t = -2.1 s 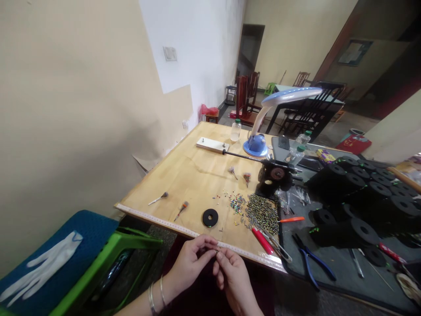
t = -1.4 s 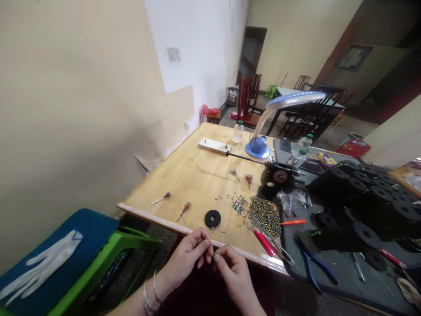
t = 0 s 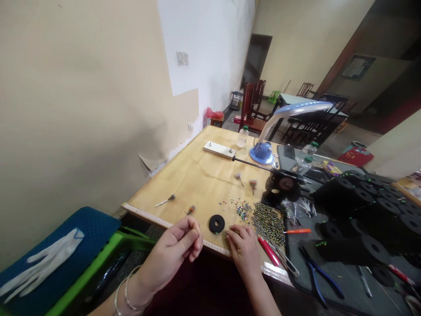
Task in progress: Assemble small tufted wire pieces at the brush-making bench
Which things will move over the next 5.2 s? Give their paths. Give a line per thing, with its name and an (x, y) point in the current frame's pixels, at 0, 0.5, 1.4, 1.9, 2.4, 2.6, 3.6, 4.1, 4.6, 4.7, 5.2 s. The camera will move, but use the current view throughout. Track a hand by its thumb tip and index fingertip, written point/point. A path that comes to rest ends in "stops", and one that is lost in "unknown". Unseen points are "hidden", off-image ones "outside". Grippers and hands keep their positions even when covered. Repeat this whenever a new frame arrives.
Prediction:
grey tufted piece with white stem: (166, 200) (166, 200) (170, 197) (197, 259) (211, 275) (212, 277) (208, 277) (209, 278) (209, 278) (210, 277) (205, 263)
left hand: (199, 230)/(196, 237) (219, 266)/(216, 282) (168, 202)/(172, 196) (201, 252)/(199, 253) (217, 269)/(212, 272) (218, 271)/(214, 276) (215, 278)/(211, 280) (217, 279)/(213, 285) (217, 278)/(213, 285) (218, 277)/(213, 284) (215, 263)/(210, 272)
right hand: (230, 235)/(225, 232) (226, 269)/(223, 242) unknown

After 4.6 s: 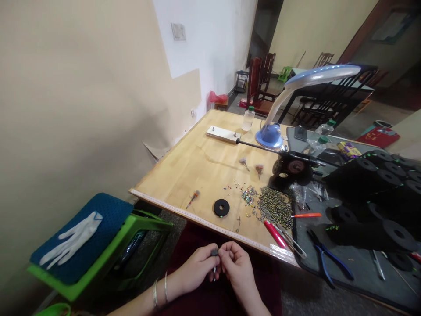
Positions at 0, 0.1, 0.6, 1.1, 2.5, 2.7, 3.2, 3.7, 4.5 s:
grey tufted piece with white stem: (214, 257) (215, 256) (210, 244) (210, 243) (214, 251) (210, 250) (208, 236) (203, 239) (210, 243)
left hand: (222, 257)/(218, 263) (223, 256)/(218, 262) (220, 244)/(216, 252) (218, 244)/(214, 252) (219, 255)/(219, 261) (221, 251)/(220, 259) (212, 234)/(217, 240) (213, 246)/(216, 243) (219, 245)/(216, 254)
right hand: (219, 248)/(220, 255) (220, 247)/(221, 255) (223, 246)/(223, 255) (219, 247)/(221, 258) (225, 242)/(225, 250) (222, 244)/(222, 250) (221, 257)/(224, 263) (224, 248)/(226, 256) (219, 251)/(218, 236)

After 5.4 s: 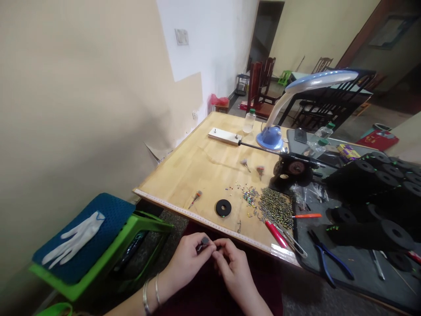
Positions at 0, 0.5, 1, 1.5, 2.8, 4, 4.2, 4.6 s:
grey tufted piece with white stem: (204, 242) (211, 251) (213, 252) (211, 242) (215, 249) (214, 239) (211, 233) (187, 203)
left hand: (215, 245)/(212, 255) (219, 251)/(219, 260) (221, 253)/(219, 263) (221, 245)/(215, 253) (220, 250)/(215, 262) (219, 241)/(217, 250) (216, 235)/(214, 245) (191, 204)/(192, 207)
right hand: (213, 250)/(211, 248) (225, 242)/(224, 251) (221, 244)/(222, 252) (225, 243)/(223, 254) (222, 245)/(221, 251) (220, 254)/(222, 260) (223, 256)/(223, 259) (225, 248)/(228, 256)

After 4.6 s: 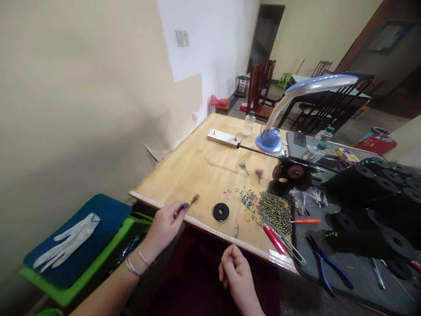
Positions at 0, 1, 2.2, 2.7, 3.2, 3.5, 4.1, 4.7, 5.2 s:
grey tufted piece with white stem: (184, 207) (176, 192) stops
orange tufted piece: (195, 199) (195, 199) (196, 198) (212, 237) (214, 242) (212, 242) (213, 243) (214, 245) (215, 247)
thin wire needle: hidden hidden hidden (220, 243) (221, 248) (218, 250) (218, 251) (219, 252) (223, 252)
left hand: (188, 208)/(189, 211) (220, 239)/(215, 245) (192, 201)/(198, 198) (217, 242)/(216, 236) (219, 247)/(218, 243) (217, 246)/(216, 241) (217, 247)/(217, 244) (219, 250)/(218, 248) (221, 250)/(218, 251)
right hand: (221, 255)/(224, 263) (223, 252)/(221, 260) (228, 247)/(226, 255) (226, 244)/(225, 253) (226, 248)/(224, 257) (218, 253)/(217, 266) (218, 254)/(217, 266) (222, 249)/(220, 260) (229, 245)/(227, 255)

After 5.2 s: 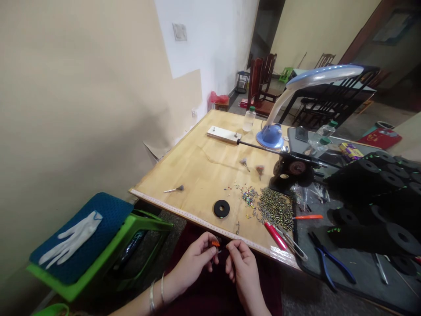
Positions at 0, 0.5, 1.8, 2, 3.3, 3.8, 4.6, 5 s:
orange tufted piece: (215, 244) (212, 241) (208, 244) (207, 249) (181, 228) (195, 220) (204, 189) (204, 189)
left hand: (221, 247)/(219, 247) (220, 255)/(219, 246) (221, 250)/(220, 254) (215, 253)/(216, 258) (199, 235)/(194, 240) (204, 226)/(203, 227) (231, 237)/(232, 235) (240, 242)/(235, 248)
right hand: (230, 241)/(228, 251) (229, 244)/(228, 253) (222, 246)/(220, 252) (217, 252)/(219, 259) (245, 231)/(240, 221) (212, 234)/(213, 244) (233, 236)/(228, 243) (234, 241)/(227, 252)

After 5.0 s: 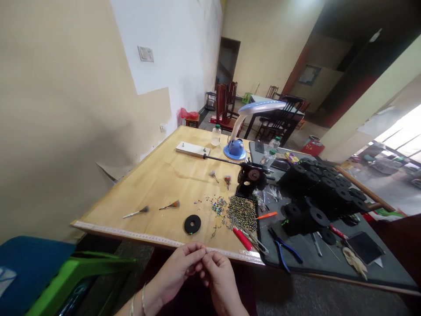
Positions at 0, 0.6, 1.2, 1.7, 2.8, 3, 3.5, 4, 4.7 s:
metal thread snips: (255, 240) (253, 239) (260, 244) (218, 270) (216, 266) (245, 255) (263, 240) stops
left hand: (208, 251)/(205, 258) (210, 251)/(209, 257) (208, 255)/(205, 262) (204, 259)/(202, 271) (205, 260)/(203, 271) (204, 257)/(201, 268) (199, 250)/(199, 257) (191, 246)/(191, 251) (160, 242)/(164, 246)
right hand: (202, 251)/(197, 266) (260, 246)/(258, 241) (260, 248)/(262, 250) (224, 275)/(217, 266) (220, 270)/(215, 274) (245, 262)/(243, 255) (264, 244)/(265, 236) (258, 244)/(260, 233) (183, 252)/(183, 261)

